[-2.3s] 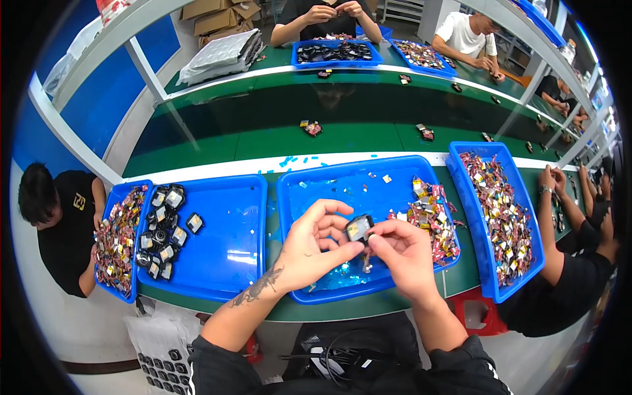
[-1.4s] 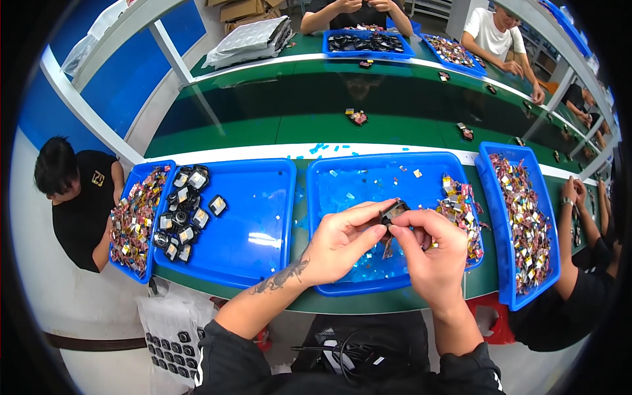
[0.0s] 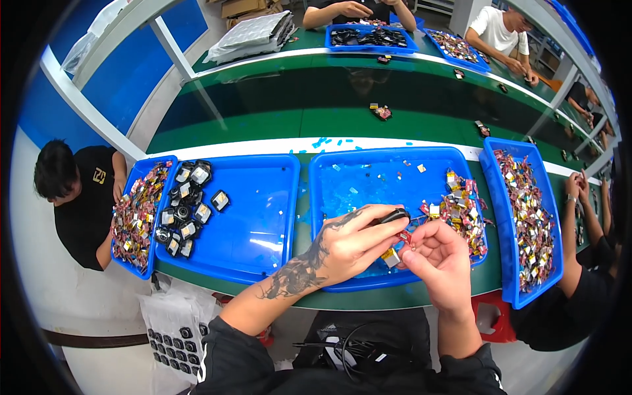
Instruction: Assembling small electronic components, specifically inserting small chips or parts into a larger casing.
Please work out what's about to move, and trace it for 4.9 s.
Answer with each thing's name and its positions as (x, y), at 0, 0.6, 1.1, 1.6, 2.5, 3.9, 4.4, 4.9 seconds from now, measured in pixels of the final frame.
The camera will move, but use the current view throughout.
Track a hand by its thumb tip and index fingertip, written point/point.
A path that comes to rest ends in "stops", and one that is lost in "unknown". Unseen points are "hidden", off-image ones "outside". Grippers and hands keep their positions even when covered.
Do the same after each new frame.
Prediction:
black square casing: (392, 216) (407, 231) (394, 237) (406, 222) (450, 116) (484, 128) stops
red circuit board with battery and wires: (398, 249) (405, 253) (391, 243) (398, 232) (446, 111) (482, 123) stops
black square casing: (220, 200) (220, 200) (220, 200) (220, 200) hidden (358, 191) (358, 195) (388, 206)
left hand: (389, 238)/(405, 218) (391, 251)/(405, 241) (391, 254)/(395, 247) (392, 247)/(402, 220) (241, 210)/(240, 193) (359, 188)/(356, 174) (362, 196)/(359, 170) (406, 251)/(410, 231)
right hand: (404, 256)/(410, 239) (420, 237)/(419, 238) (408, 239)/(413, 231) (399, 236)/(416, 223) (449, 123)/(454, 110) (480, 198)/(478, 188) (484, 188)/(486, 184) (426, 238)/(425, 229)

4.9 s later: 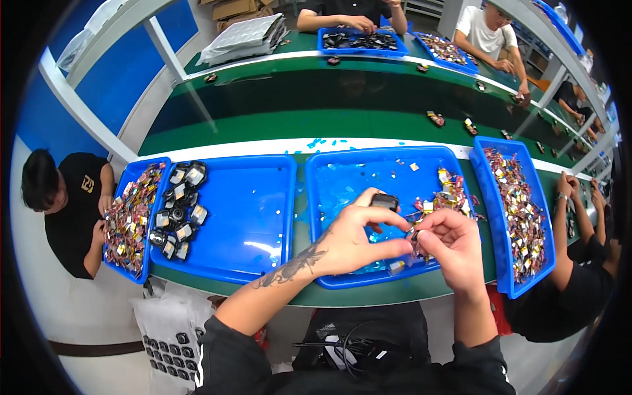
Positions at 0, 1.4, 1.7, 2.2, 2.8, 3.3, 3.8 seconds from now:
black square casing: (384, 203) (375, 216) (362, 204) (394, 214) (381, 197) (382, 200) (389, 211)
red circuit board with battery and wires: (411, 249) (397, 249) (406, 229) (394, 241) (413, 226) (399, 230) (385, 234)
left hand: (402, 247)/(405, 227) (390, 242)/(394, 237) (372, 217)/(370, 197) (385, 242)/(379, 188) (366, 212)/(374, 183) (373, 219)/(382, 190) (374, 225)/(387, 199)
right hand: (421, 233)/(420, 225) (398, 240)/(394, 225) (415, 230)/(418, 219) (394, 222)/(389, 216) (388, 219)/(387, 208) (386, 216)/(389, 209) (390, 221)/(409, 219)

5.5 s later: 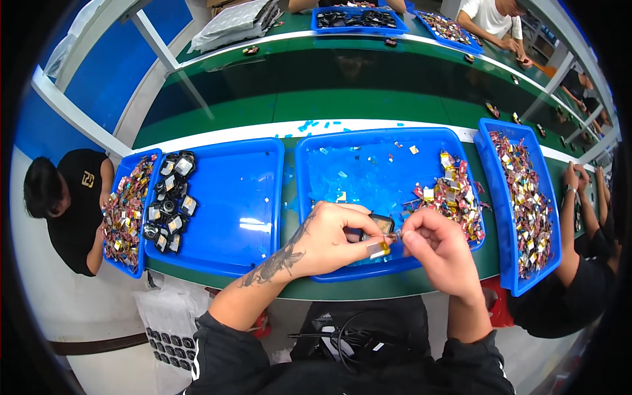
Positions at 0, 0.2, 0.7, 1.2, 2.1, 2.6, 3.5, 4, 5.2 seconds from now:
black square casing: (379, 226) (383, 216) (383, 206) (347, 202) (421, 96) stops
red circuit board with battery and wires: (383, 246) (384, 231) (380, 219) (339, 210) (418, 90) stops
black square casing: (188, 205) (188, 205) (188, 205) (188, 205) (296, 181) (350, 160) (373, 195) (379, 197) (382, 189)
red circuit board with battery and wires: hidden hidden hidden hidden hidden hidden (411, 219) (413, 229) (423, 205)
left hand: (377, 245)/(382, 236) (380, 238)/(386, 224) (376, 231)/(390, 201) (366, 214)/(374, 174) (292, 173)/(292, 147) (345, 145)/(357, 132) (402, 219)/(395, 212) (403, 226)/(402, 216) (386, 200)/(387, 160)
right hand: (403, 239)/(404, 239) (388, 240)/(399, 221) (394, 226)/(415, 201) (375, 211)/(389, 181) (342, 144)/(341, 144) (416, 202)/(415, 196) (405, 227)/(405, 216) (416, 220)/(413, 214) (432, 192)/(427, 186)

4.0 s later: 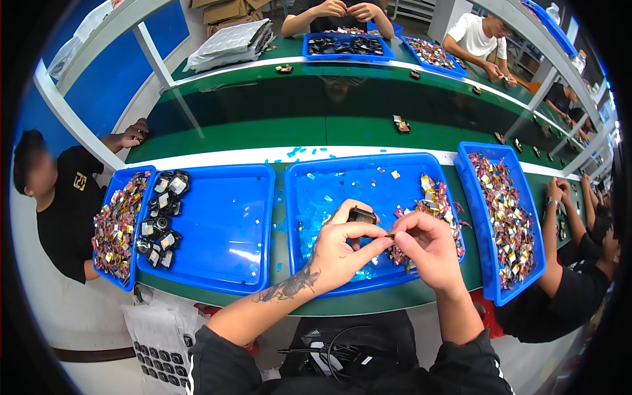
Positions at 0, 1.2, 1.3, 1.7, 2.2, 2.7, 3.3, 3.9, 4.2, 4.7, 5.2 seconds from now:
black square casing: (361, 217) (365, 210) (364, 207) (377, 210) (381, 212) (384, 220) (381, 215) (379, 223) (378, 233) (386, 234) (390, 229)
red circuit board with battery and wires: (394, 246) (402, 224) (398, 224) (392, 231) (399, 232) (384, 247) (380, 246) (397, 240) (398, 248) (399, 253) (397, 235)
left hand: (384, 244)/(383, 235) (368, 220)/(369, 184) (364, 218)/(360, 181) (375, 230)/(378, 194) (378, 234)/(385, 201) (374, 237)/(386, 205) (370, 222)/(378, 197) (380, 242)/(390, 228) (381, 247)/(389, 235) (388, 242)/(390, 242) (387, 248)/(396, 220)
right hand: (396, 238)/(394, 233) (411, 211)/(406, 206) (399, 217)/(394, 211) (382, 221)/(385, 214) (378, 223)/(384, 223) (379, 224)/(404, 224) (391, 244)/(389, 226) (400, 248)/(400, 226) (398, 240)/(402, 235) (409, 240)/(409, 232) (402, 240)/(417, 219)

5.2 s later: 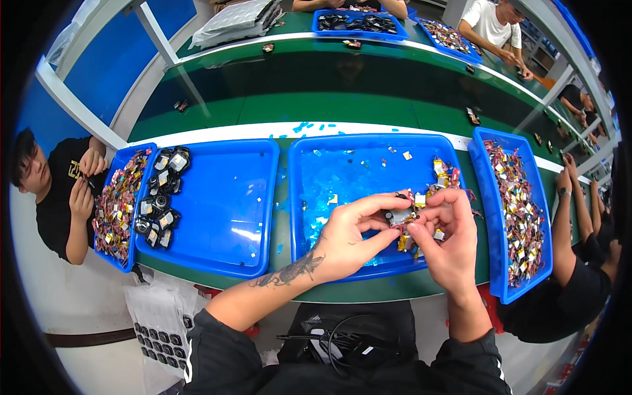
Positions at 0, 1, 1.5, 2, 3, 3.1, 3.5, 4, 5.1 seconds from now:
black square casing: (400, 213) (402, 217) (372, 185) (393, 109) (427, 109) stops
red circuit board with battery and wires: (408, 221) (404, 234) (380, 205) (393, 107) (430, 109) stops
black square casing: hidden hidden hidden hidden (352, 188) (353, 191) (351, 190) (351, 187) (371, 216)
red circuit board with battery and wires: hidden hidden hidden hidden hidden hidden (444, 204) (446, 208) (401, 240)
left hand: (396, 234)/(407, 204) (394, 232)/(402, 218) (367, 209)/(351, 161) (174, 233)/(164, 210) (356, 181)/(357, 169) (358, 186)/(359, 172) (356, 191)/(354, 168) (376, 224)/(381, 194) (392, 246)/(393, 236)
right hand: (412, 227)/(429, 205) (404, 228)/(420, 201) (388, 192)/(396, 166) (393, 112)/(403, 103) (441, 215)/(443, 209) (441, 214)/(444, 210) (450, 213)/(453, 198) (453, 202)/(452, 188) (398, 229)/(405, 216)

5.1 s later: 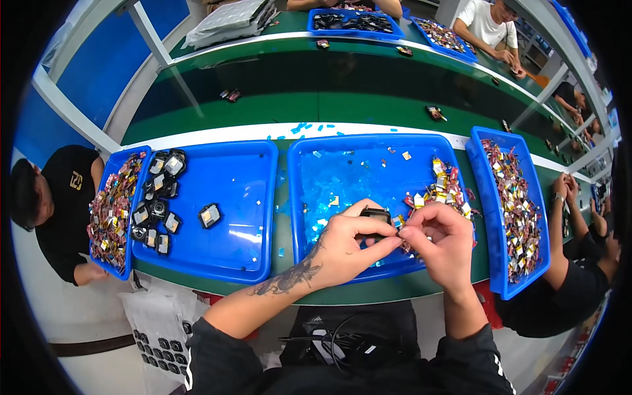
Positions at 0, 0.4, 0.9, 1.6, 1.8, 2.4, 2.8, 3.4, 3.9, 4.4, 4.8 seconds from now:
black square casing: (374, 218) (372, 212) (372, 214) (383, 200) (376, 185) (393, 206) (395, 211) (383, 194) (395, 218) (391, 230) (392, 224)
red circuit board with battery and wires: (405, 241) (400, 235) (397, 236) (390, 230) (388, 251) (388, 235) (387, 240) (380, 223) (409, 238) (406, 249) (401, 241)
left hand: (396, 248)/(397, 237) (389, 234)/(392, 225) (389, 229)/(396, 230) (372, 214)/(379, 183) (371, 207)/(375, 173) (384, 229)/(394, 195) (385, 232)/(395, 200) (373, 209)/(378, 177) (381, 237)/(407, 224) (393, 247)/(397, 241) (390, 244)/(400, 233)
right hand: (402, 231)/(408, 217) (399, 216)/(409, 215) (403, 223)/(397, 208) (393, 227)/(396, 216) (398, 239)/(400, 229) (395, 220)/(400, 216) (398, 224)/(411, 225) (396, 238)/(411, 224) (419, 231)/(416, 225) (415, 241)/(415, 232) (408, 237)/(416, 220)

